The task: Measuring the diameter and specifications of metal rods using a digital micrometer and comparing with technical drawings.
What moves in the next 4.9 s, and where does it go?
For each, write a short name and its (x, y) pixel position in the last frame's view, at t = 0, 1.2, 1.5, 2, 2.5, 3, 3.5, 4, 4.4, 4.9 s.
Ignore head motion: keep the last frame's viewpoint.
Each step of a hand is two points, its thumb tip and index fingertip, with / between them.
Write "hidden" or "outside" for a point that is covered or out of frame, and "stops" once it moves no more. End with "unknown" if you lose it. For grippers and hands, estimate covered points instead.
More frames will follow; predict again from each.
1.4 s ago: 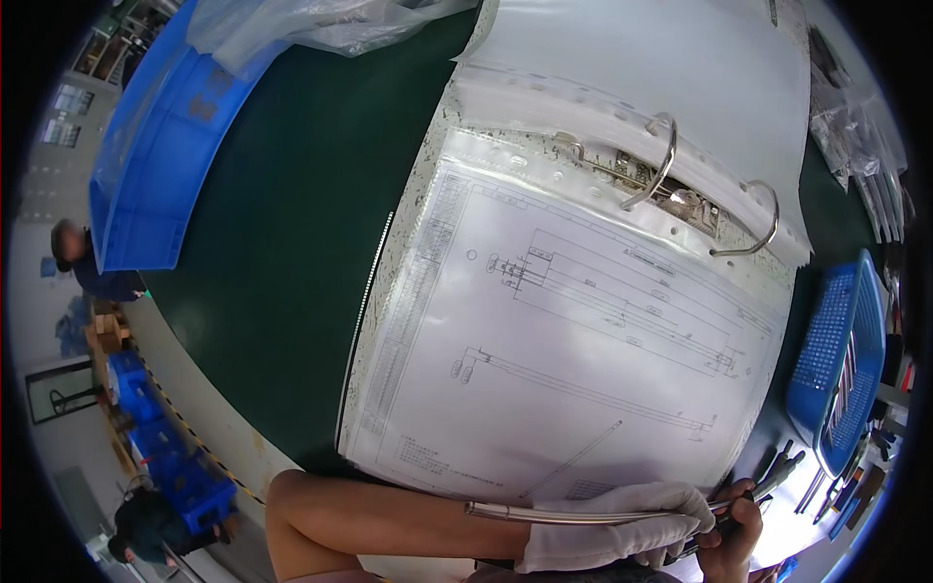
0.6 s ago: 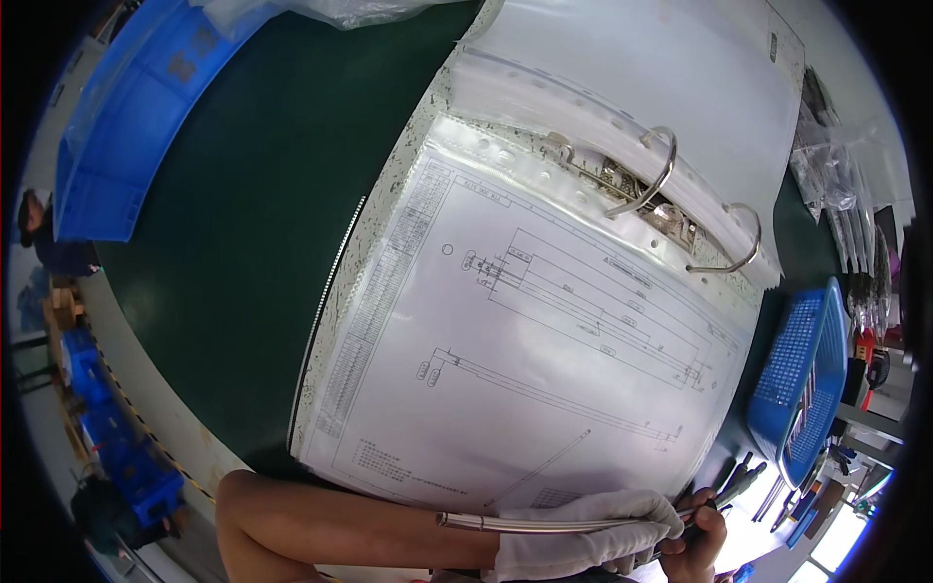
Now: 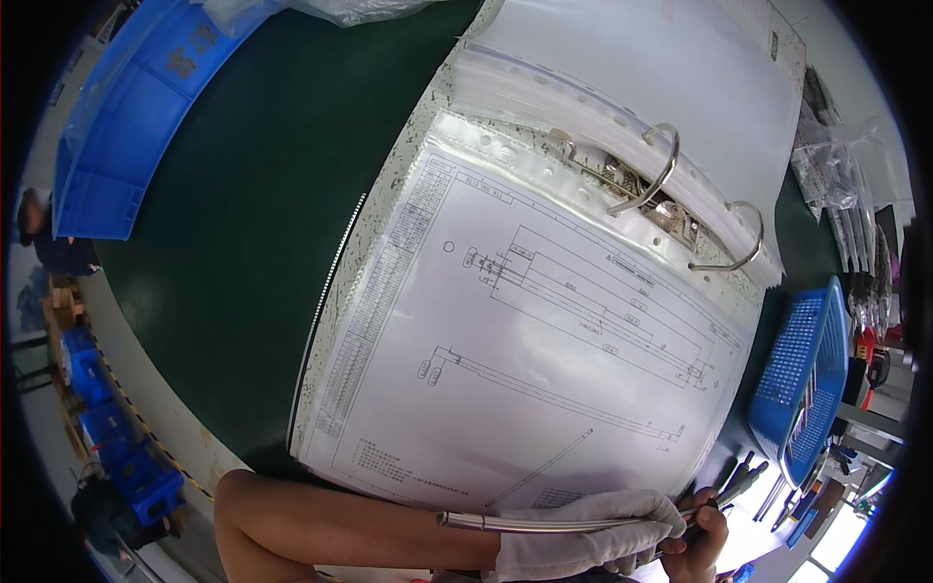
metal rod: (571, 526) (580, 514) (582, 511) (584, 474) (630, 543) (679, 568) (698, 527) (678, 501) (682, 511) (696, 534)
black digital micrometer: (700, 519) (699, 519) (705, 512) (683, 527) outside outside (762, 526) (778, 474) (784, 487) (791, 508)
right hand: (704, 508)/(698, 497) (705, 509)/(697, 500) (711, 502)/(704, 492) (698, 501)/(699, 493) (678, 573)/(682, 554) (681, 581)/(691, 563) (774, 489)/(763, 491) (781, 437)/(787, 434) (766, 477)/(777, 470) (699, 514)/(719, 490)

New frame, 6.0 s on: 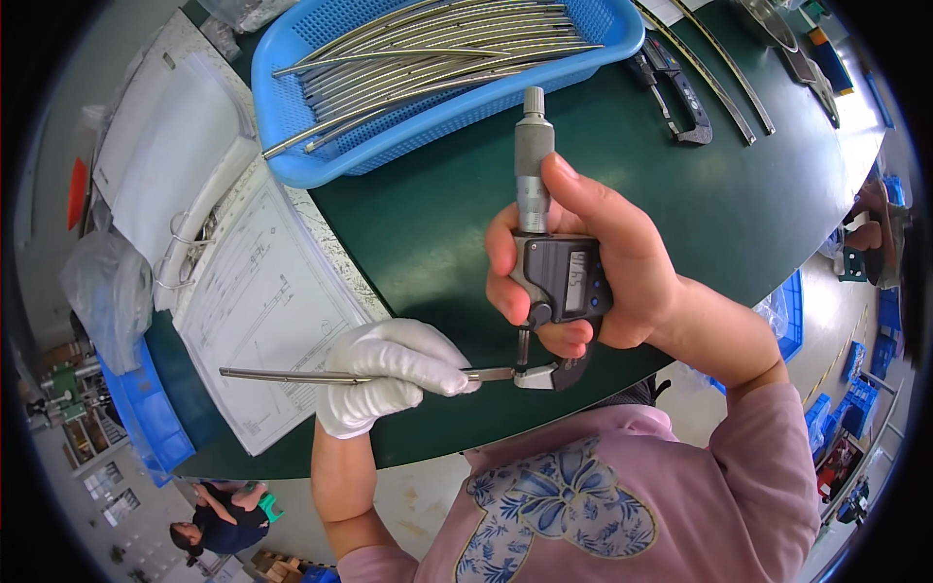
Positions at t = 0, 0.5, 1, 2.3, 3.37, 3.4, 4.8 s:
metal rod: (367, 377) (365, 379) (370, 380) (376, 379) (372, 384) (375, 379) (379, 310)
grey digital micrometer: (554, 274) (548, 281) (550, 280) (542, 284) (550, 295) (553, 289) (211, 573)
left hand: (412, 398)/(451, 384) (416, 396)/(452, 386) (419, 399)/(456, 386) (418, 402)/(457, 393) (427, 405)/(466, 392) (434, 401)/(472, 388) (445, 313)/(502, 297)
right hand: (563, 149)/(502, 269) (550, 162)/(498, 278) (550, 166)/(495, 278) (529, 181)/(481, 295) (531, 188)/(484, 300) (540, 187)/(494, 297) outside

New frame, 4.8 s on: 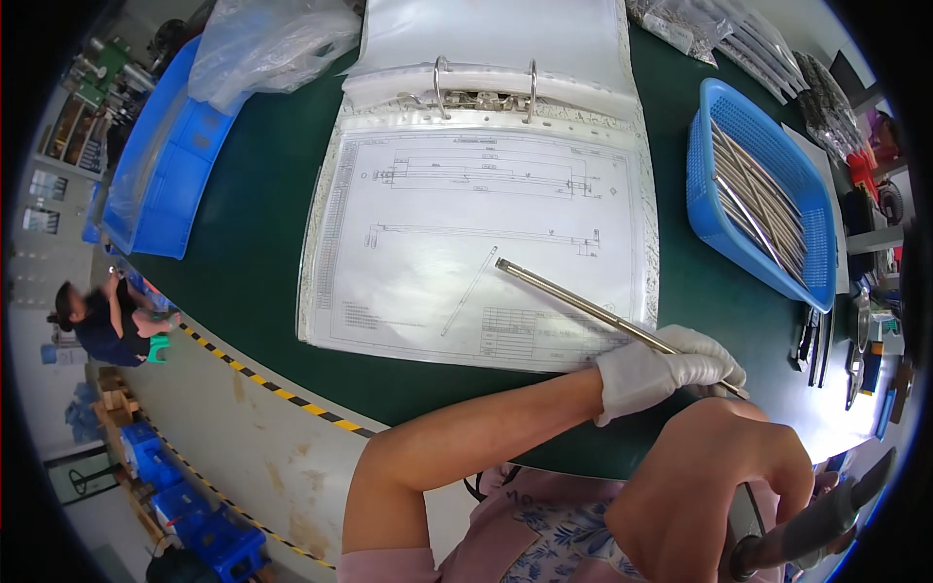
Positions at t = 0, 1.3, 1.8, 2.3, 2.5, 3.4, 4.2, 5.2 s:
grey digital micrometer: (758, 542) (771, 387) (759, 369) (754, 370) (753, 370) (753, 368) (774, 378) (774, 369)
left hand: (722, 372)/(735, 383) (720, 333)/(735, 351) (716, 330)/(715, 358) (715, 330)/(712, 358) (715, 333)/(712, 358) (715, 330)/(713, 357) (676, 316)/(671, 359) (707, 332)/(699, 372)
right hand: (818, 546)/outside (815, 363)/(793, 340) (800, 351)/(763, 322) (797, 354)/(759, 334) (797, 357)/(759, 340) (795, 358)/(760, 348) (819, 341)/(780, 359) (803, 347)/(784, 340)

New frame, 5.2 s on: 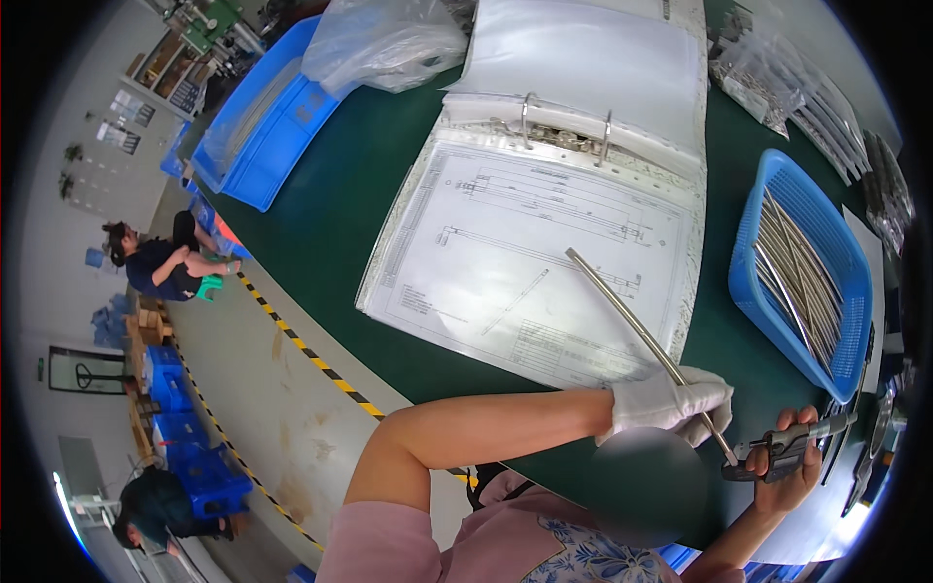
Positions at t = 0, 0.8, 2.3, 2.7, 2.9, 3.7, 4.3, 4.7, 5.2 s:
metal rod: (663, 357) (679, 356) (670, 387) (672, 387) (671, 389) hidden hidden hidden (674, 390)
grey digital micrometer: (784, 449) (785, 445) (760, 457) stops
left hand: (727, 392)/(711, 431) (736, 389)/(723, 426) (705, 393)/(681, 431) stops
right hand: (817, 433)/(801, 422) (829, 415)/(791, 430) (807, 419)/(757, 434) (810, 419)/(753, 433) (807, 416)/(749, 430) (806, 414)/(746, 423) stops

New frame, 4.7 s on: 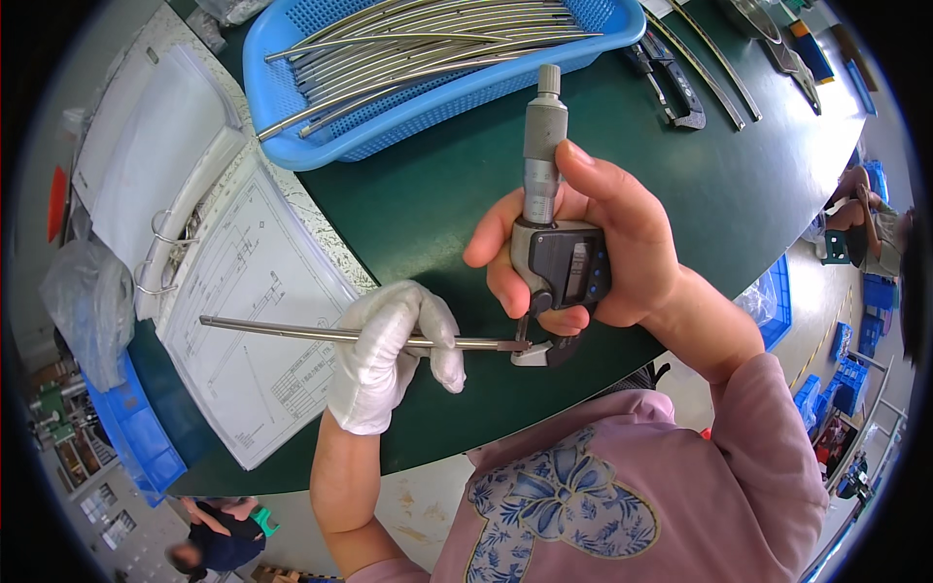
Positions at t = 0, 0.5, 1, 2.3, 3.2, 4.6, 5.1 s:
metal rod: hidden (361, 337) (362, 337) (386, 334) (406, 336) (437, 343) (456, 345)
right hand: (572, 138)/(477, 265) (562, 140)/(482, 268) (563, 145)/(497, 270) (572, 138)/(508, 263) (572, 134)/(492, 267) (585, 133)/(490, 266) (584, 139)/(503, 272)

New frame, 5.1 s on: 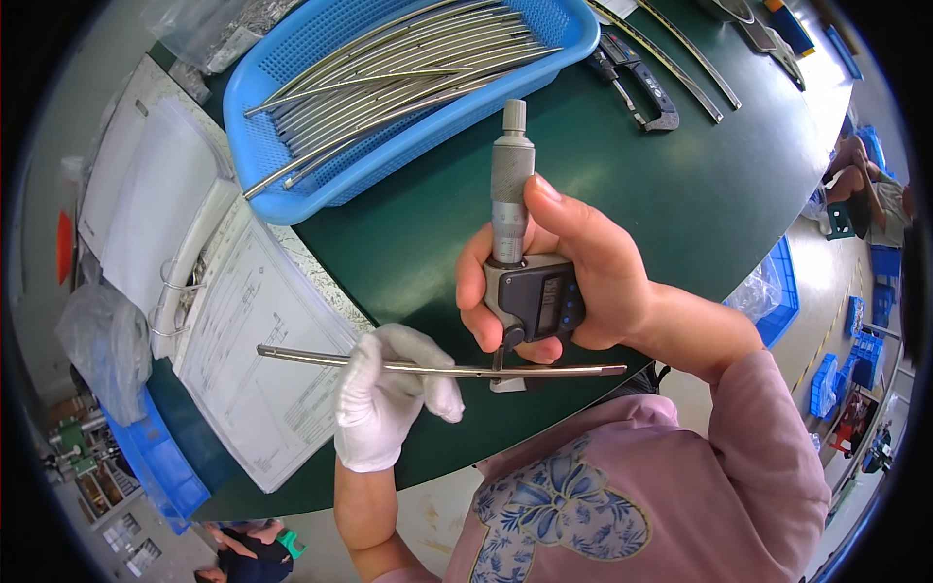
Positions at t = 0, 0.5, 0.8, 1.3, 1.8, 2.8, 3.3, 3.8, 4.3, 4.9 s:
metal rod: (442, 370) (468, 370) (469, 370) (499, 371) (504, 368) (526, 365) (555, 367) (567, 367) (590, 368) (591, 369)
left hand: (349, 333)/(434, 365) (354, 328)/(443, 363) (349, 329)/(441, 362) (351, 325)/(445, 364) (324, 326)/(411, 359) (347, 326)/(426, 359) (379, 333)/(459, 363) (395, 352)/(455, 382) (430, 358)/(480, 386) (441, 361)/(476, 388)
right hand: (538, 168)/(472, 304) (532, 166)/(465, 294) (530, 164)/(474, 296) (535, 170)/(469, 293) (539, 164)/(463, 298) (533, 164)/(467, 291) (532, 167)/(467, 290) (520, 171)/(468, 302) (521, 177)/(470, 306) (515, 180)/(466, 305)

